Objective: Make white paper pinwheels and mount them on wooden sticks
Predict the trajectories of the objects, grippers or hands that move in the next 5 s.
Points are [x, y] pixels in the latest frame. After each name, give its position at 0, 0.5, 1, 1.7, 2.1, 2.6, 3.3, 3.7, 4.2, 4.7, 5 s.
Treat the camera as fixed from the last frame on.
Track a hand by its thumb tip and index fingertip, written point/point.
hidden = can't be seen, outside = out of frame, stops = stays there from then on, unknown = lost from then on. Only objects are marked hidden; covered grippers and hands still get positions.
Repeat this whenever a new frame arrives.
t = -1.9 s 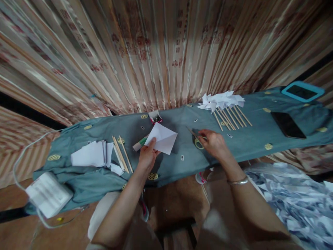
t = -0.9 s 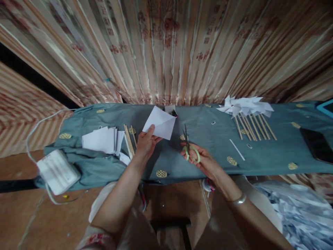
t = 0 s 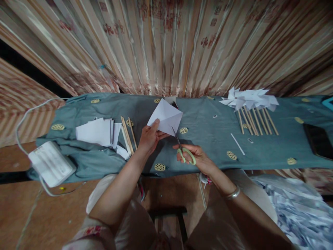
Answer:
white creased paper square: [165, 117] [165, 117] [165, 117] [168, 118] [169, 119] [170, 121] [170, 120] [170, 121] [164, 118] [182, 137] [184, 128]
green-handled scissors: [181, 147] [180, 146] [179, 146] [180, 145] [180, 146] [181, 145] [181, 146] [180, 146] [192, 147] [202, 132] [202, 130]
left hand: [162, 117]/[164, 121] [162, 117]/[163, 122] [161, 117]/[162, 122] [164, 119]/[166, 122] [165, 120]/[167, 123] [166, 121]/[168, 124] [166, 121]/[168, 124] [166, 121]/[168, 123] [159, 117]/[160, 118] [177, 129]/[179, 133] [180, 131]/[183, 130]
right hand: [180, 154]/[173, 149] [179, 154]/[173, 149] [178, 154]/[173, 149] [178, 154]/[173, 149] [178, 154]/[173, 149] [178, 153]/[174, 148] [178, 153]/[175, 149] [178, 154]/[174, 150] [194, 154]/[186, 149] [193, 144]/[194, 135] [189, 136]/[194, 131]

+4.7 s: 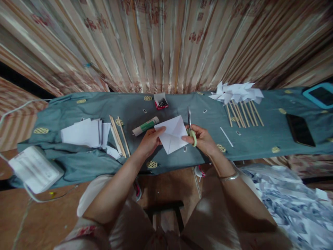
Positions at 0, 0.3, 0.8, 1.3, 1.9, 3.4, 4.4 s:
white creased paper square: [172, 134] [172, 124] [166, 124] [160, 121] [153, 118] [155, 119] [158, 120]
green-handled scissors: [190, 128] [190, 126] [181, 128] [174, 140] [169, 146] stops
right hand: [181, 140]/[183, 131] [178, 132]/[183, 127] [169, 135]/[174, 130] [167, 145]/[167, 142] [165, 154]/[166, 154] [164, 154]/[166, 154] [164, 154]/[166, 151]

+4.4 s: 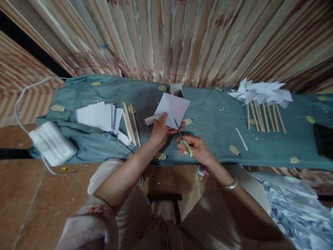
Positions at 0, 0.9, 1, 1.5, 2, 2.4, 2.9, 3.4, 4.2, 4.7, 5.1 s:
white creased paper square: [172, 110] [175, 112] [175, 112] [175, 113] [174, 113] [174, 113] [168, 108] [191, 132] [203, 123] [205, 114] [188, 114]
green-handled scissors: [182, 138] [182, 137] [182, 137] [182, 138] [181, 138] [181, 138] [197, 135] [215, 120] [230, 113] [232, 112] [217, 117]
left hand: [168, 112]/[174, 111] [171, 114]/[176, 115] [172, 113]/[176, 115] [169, 115]/[176, 116] [171, 113]/[176, 115] [171, 113]/[175, 115] [166, 108]/[169, 108] [189, 131]/[187, 130] [192, 130]/[187, 134] [197, 125]/[194, 124] [183, 111]/[183, 107]
right hand: [176, 146]/[176, 144] [177, 146]/[177, 143] [176, 145]/[177, 143] [176, 145]/[177, 143] [176, 145]/[176, 143] [175, 147]/[176, 143] [194, 140]/[189, 140] [201, 124]/[202, 122] [213, 118]/[217, 116] [216, 113]/[218, 114] [210, 115]/[202, 119]

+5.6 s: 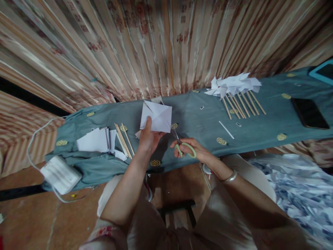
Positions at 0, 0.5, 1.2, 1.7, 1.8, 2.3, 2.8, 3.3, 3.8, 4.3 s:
white creased paper square: [157, 117] [159, 117] [159, 118] [159, 118] [160, 118] [163, 119] [164, 120] [166, 121] [165, 120] [155, 116]
left hand: [150, 116]/[156, 113] [152, 116]/[158, 113] [152, 116]/[158, 113] [153, 116]/[156, 112] [153, 115]/[157, 112] [156, 119]/[162, 116] [158, 120]/[162, 115] [160, 120]/[164, 118] [160, 119]/[163, 118] [150, 116]/[152, 112]
right hand: [178, 147]/[172, 149] [177, 150]/[173, 151] [175, 150]/[173, 151] [175, 151]/[174, 152] [175, 151]/[174, 151] [175, 150]/[175, 150] [175, 149]/[175, 150] [175, 149]/[176, 150] [173, 150]/[175, 149] [180, 153]/[180, 155]

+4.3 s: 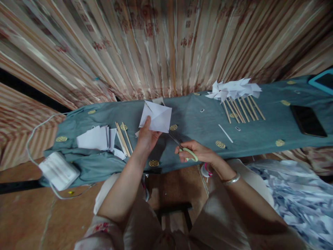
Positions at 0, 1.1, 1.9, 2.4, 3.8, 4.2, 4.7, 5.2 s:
white creased paper square: [156, 117] [186, 143] [194, 129] [194, 122] [160, 117] stops
green-handled scissors: [181, 147] [199, 127] [212, 118] [213, 113] [178, 146] stops
left hand: [150, 116]/[153, 112] [187, 136]/[184, 135] [186, 140]/[185, 145] [180, 136]/[183, 141] [155, 117]/[160, 114] stops
right hand: [179, 155]/[179, 156] [186, 137]/[189, 132] [196, 122]/[200, 120] [198, 117]/[203, 117] [175, 153]/[171, 151] [174, 152]/[172, 152] [173, 152]/[172, 152] [171, 155]/[173, 152]

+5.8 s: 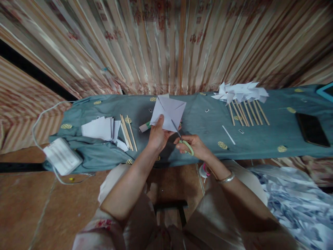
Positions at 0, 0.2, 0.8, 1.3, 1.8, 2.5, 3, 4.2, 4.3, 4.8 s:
white creased paper square: [168, 113] [169, 114] [170, 115] [169, 116] [165, 114] [179, 130] [182, 133] stops
green-handled scissors: [181, 139] [181, 139] [181, 139] [181, 138] [184, 143] [210, 128] [216, 128] stops
left hand: [164, 112]/[167, 110] [165, 114]/[168, 111] [166, 115]/[169, 112] [165, 115]/[168, 112] [161, 116]/[163, 112] [176, 127]/[182, 127] [186, 149]/[189, 153] [179, 139]/[186, 137] stops
right hand: [174, 148]/[175, 147] [174, 147]/[176, 147] [174, 148]/[176, 146] [173, 148]/[176, 146] [178, 154]/[180, 150] [210, 132]/[212, 126] [198, 137]/[189, 135] [190, 131]/[193, 123] [187, 129]/[192, 120] [197, 124]/[194, 118]

